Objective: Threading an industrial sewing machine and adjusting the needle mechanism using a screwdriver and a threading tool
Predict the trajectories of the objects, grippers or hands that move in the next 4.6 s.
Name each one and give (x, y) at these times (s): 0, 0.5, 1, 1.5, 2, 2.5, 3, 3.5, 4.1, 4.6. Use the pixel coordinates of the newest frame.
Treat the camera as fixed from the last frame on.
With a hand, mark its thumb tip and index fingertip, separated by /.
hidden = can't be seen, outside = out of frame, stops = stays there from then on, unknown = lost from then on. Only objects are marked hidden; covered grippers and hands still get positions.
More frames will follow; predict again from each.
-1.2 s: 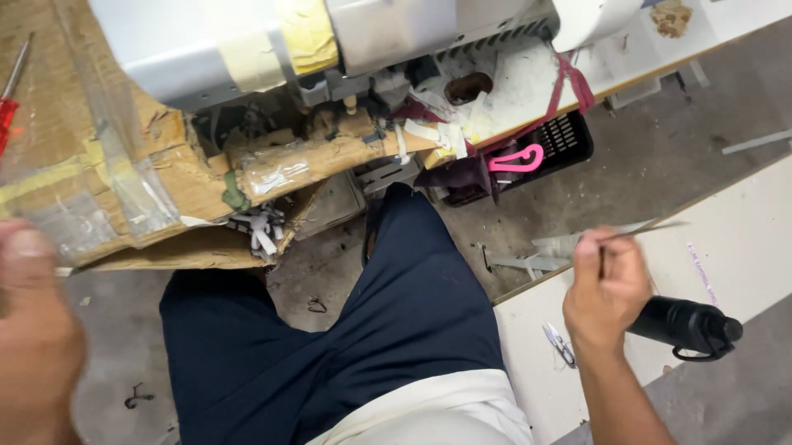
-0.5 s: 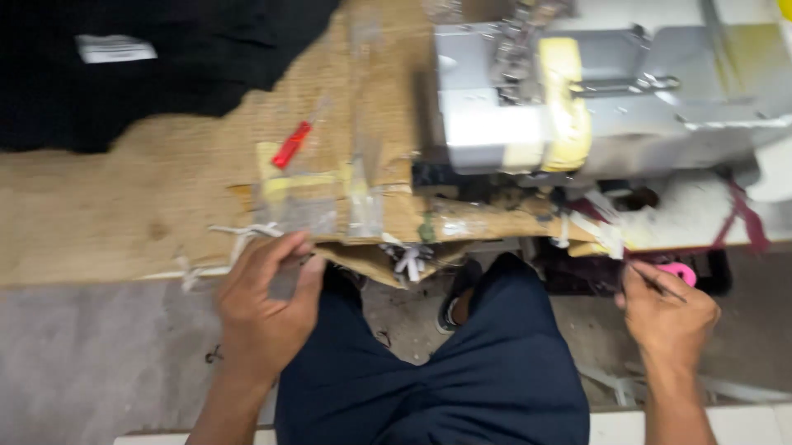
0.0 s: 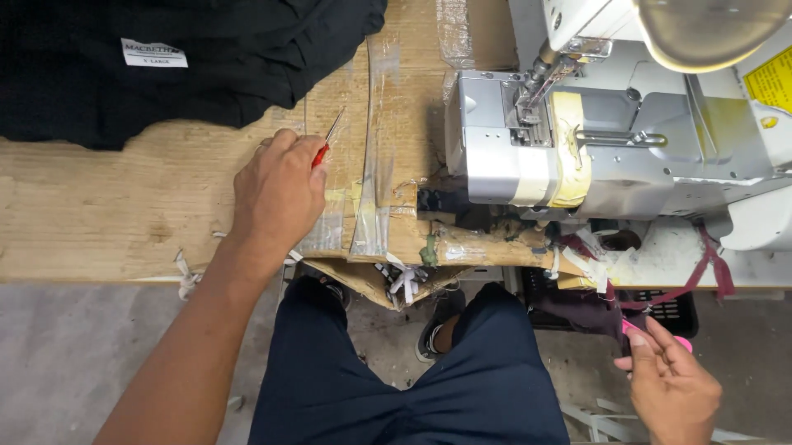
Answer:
red-handled screwdriver: (324, 147) (472, 244) (555, 216) (587, 189) (581, 175) (575, 180) (587, 175) (591, 153) (584, 163) (578, 164)
left hand: (319, 170)/(320, 142) (463, 268)/(475, 239) (581, 218)/(580, 193) (604, 178)/(603, 141) (602, 167)/(599, 135) (595, 163)/(594, 138) (600, 164)/(577, 145) (606, 175)/(628, 189) (621, 177)/(590, 218) (644, 190)/(621, 208)
right hand: (639, 338)/(651, 318) (615, 353)/(641, 310) (578, 264)/(592, 249) (599, 236)/(611, 216) (595, 223)/(608, 207) (606, 232)/(619, 185) (563, 260)/(618, 214) (608, 206)/(579, 240) (631, 214)/(552, 261) (622, 226)/(557, 271)

